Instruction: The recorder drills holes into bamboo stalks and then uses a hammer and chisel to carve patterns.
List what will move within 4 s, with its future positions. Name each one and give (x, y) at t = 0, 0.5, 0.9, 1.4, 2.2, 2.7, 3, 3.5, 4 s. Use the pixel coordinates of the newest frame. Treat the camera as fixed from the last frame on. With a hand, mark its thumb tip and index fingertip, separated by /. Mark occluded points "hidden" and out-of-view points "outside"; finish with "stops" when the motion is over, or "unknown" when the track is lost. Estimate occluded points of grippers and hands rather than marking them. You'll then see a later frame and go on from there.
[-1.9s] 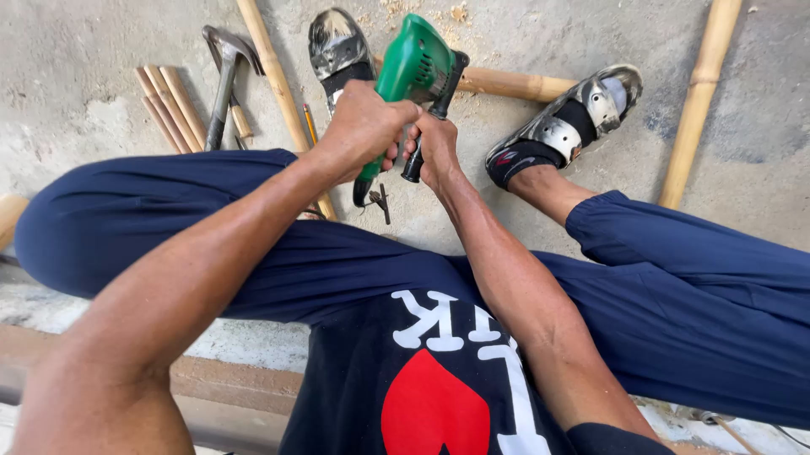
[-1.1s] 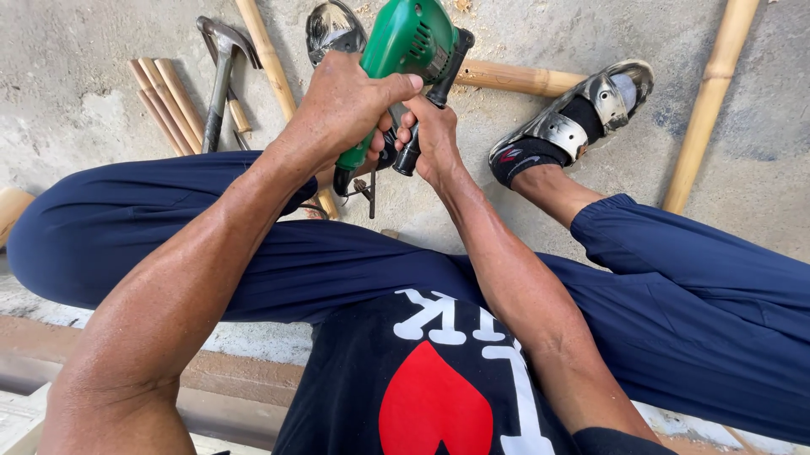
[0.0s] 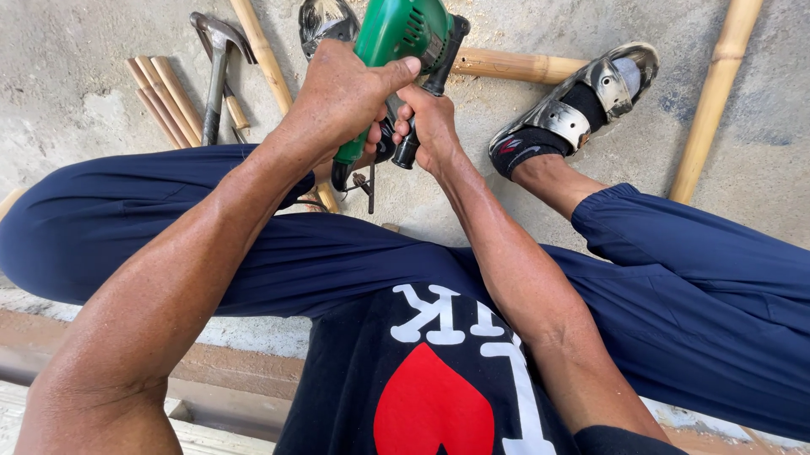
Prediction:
green electric drill: (396, 43) (397, 28) (395, 14) (393, 15) (390, 17) (411, 38) (412, 17) stops
left hand: (412, 67)/(387, 108) (417, 52)/(390, 95) (413, 30)/(393, 31) (408, 30)/(388, 30) (405, 33)/(387, 41) (418, 24)/(399, 37) (430, 40)/(402, 68) (423, 34)/(403, 26) (421, 36)/(398, 41)

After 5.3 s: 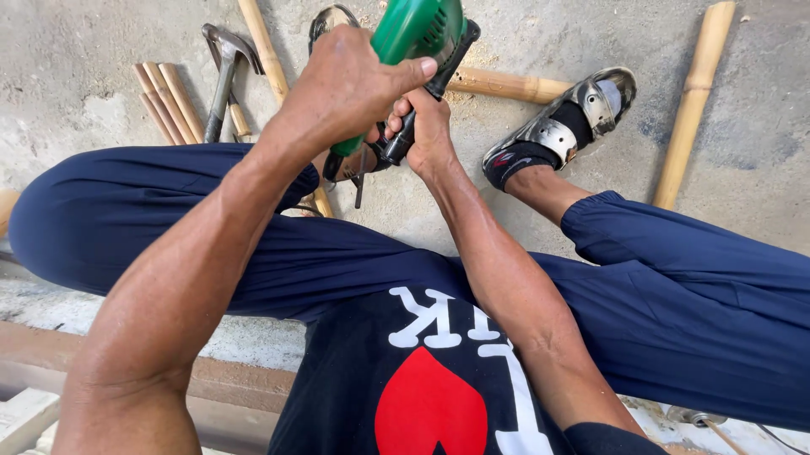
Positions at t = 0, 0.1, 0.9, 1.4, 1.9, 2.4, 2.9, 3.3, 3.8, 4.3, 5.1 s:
green electric drill: (410, 42) (407, 44) (407, 62) (407, 63) (408, 64) (408, 63) (420, 67) (416, 70) (416, 69) (416, 67) (426, 69)
left hand: (428, 64)/(401, 100) (422, 70)/(402, 96) (425, 85)/(406, 114) (426, 84)/(408, 112) (425, 85)/(410, 112) (427, 84)/(407, 115) (437, 88)/(414, 121) (435, 88)/(417, 122) (433, 87)/(417, 101) (433, 89)/(414, 116) (436, 92)/(416, 117)
right hand: (403, 81)/(403, 96) (404, 81)/(402, 97) (408, 95)/(410, 111) (407, 95)/(411, 112) (407, 98)/(410, 113) (407, 98)/(412, 114) (417, 108)/(419, 124) stops

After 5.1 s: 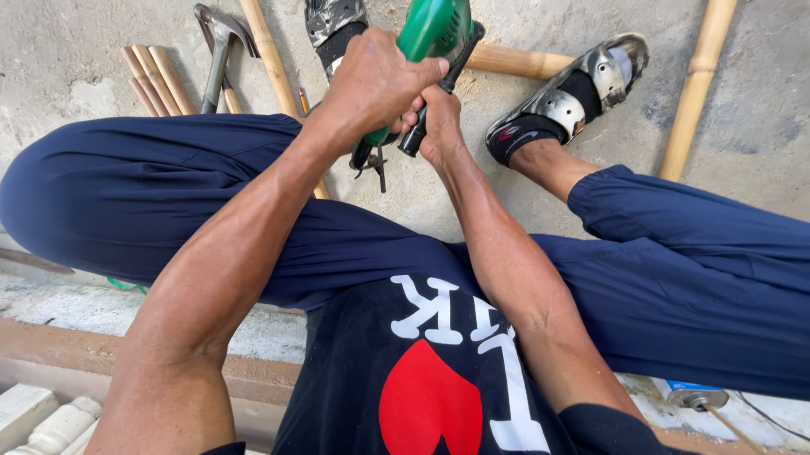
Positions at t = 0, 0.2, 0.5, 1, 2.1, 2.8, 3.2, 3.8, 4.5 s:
green electric drill: (428, 42) (418, 38) (420, 38) (422, 38) (427, 44) outside (433, 21) (446, 13) (449, 23)
short bamboo stalk with drilled holes: (487, 59) (487, 59) (487, 59) (487, 59) (487, 59) (484, 59) (500, 60) (515, 49) (515, 49)
left hand: (440, 64)/(418, 91) (436, 59)/(423, 86) (441, 60)/(421, 87) (440, 62)/(422, 81) (441, 66)/(422, 96) (415, 16)/(393, 34) (461, 45)/(425, 54) (471, 34)/(437, 67) (470, 43)/(446, 67)
right hand: (417, 80)/(419, 98) (416, 79)/(420, 95) (418, 75)/(421, 89) (417, 76)/(421, 90) (419, 88)/(422, 100) (517, 81)/(522, 53) (503, 80)/(518, 51) (437, 75)/(437, 79) (446, 59)/(447, 80)

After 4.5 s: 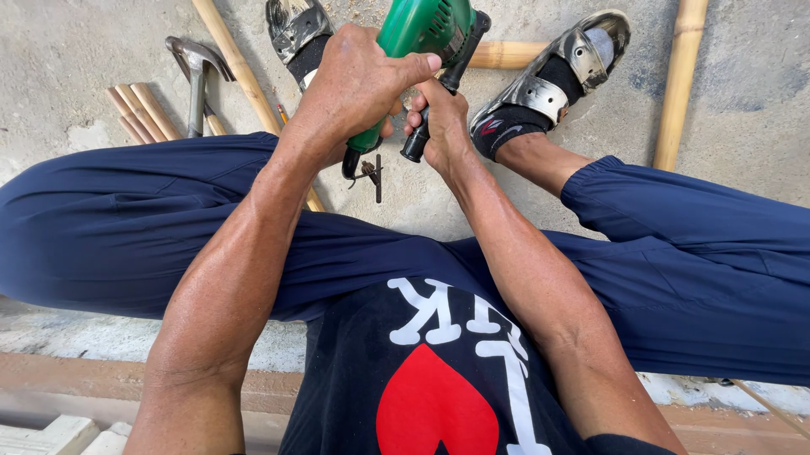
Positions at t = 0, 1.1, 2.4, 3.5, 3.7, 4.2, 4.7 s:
green electric drill: (414, 38) (424, 50) (409, 41) (424, 35) (397, 16) (408, 15) (407, 16)
left hand: (433, 61)/(414, 86) (440, 75)/(422, 100) (425, 66)/(408, 90) (445, 64)/(422, 102) (421, 38)/(400, 55) (430, 31)/(405, 50) (427, 33)/(403, 51)

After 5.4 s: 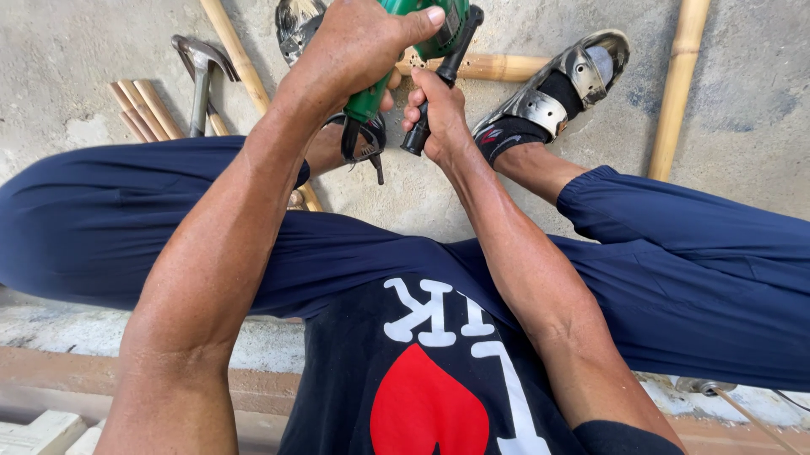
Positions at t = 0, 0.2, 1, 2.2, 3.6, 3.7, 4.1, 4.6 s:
green electric drill: (427, 40) (427, 33) (330, 74) (416, 18) (420, 22) (421, 21) (429, 30) (423, 33)
short bamboo stalk with drilled holes: (470, 67) (470, 67) (444, 66) (477, 52) stops
left hand: (432, 19)/(413, 15) (437, 14)/(415, 38) outside (434, 37)/(406, 65) (435, 34)/(415, 40) (436, 35)/(417, 31) (446, 43)/(417, 75) (441, 50)/(410, 77)
right hand: (416, 69)/(421, 85) (420, 72)/(423, 88) (498, 82)/(491, 58) (412, 73)/(413, 89) (414, 82)/(416, 95) (415, 82)/(416, 94) (418, 91)/(418, 103) (417, 87)/(421, 104)

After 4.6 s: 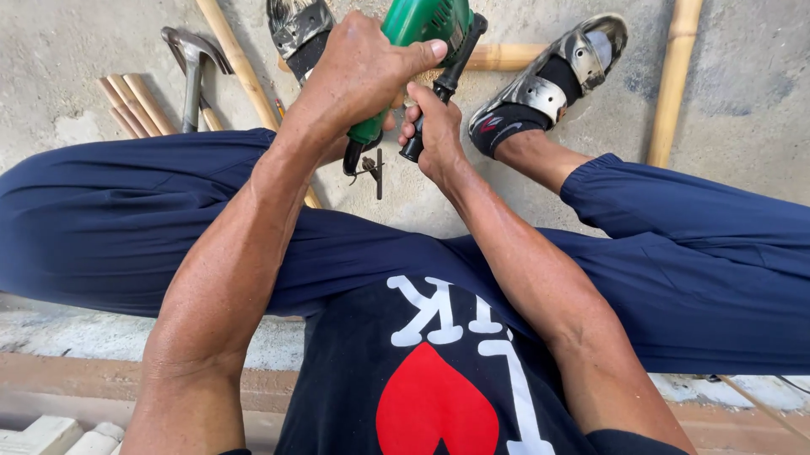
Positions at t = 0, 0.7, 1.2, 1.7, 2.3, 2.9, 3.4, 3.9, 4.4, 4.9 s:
green electric drill: (418, 29) (418, 33) (418, 35) (428, 34) (411, 42) (409, 33) (416, 54) stops
left hand: (437, 50)/(404, 78) (435, 56)/(407, 79) (438, 53)/(413, 81) (449, 53)/(415, 94) (432, 65)/(411, 80) (436, 48)/(417, 67) (436, 74)/(415, 101) (434, 78)/(423, 82) (434, 81)/(425, 81) (436, 81)/(414, 111)

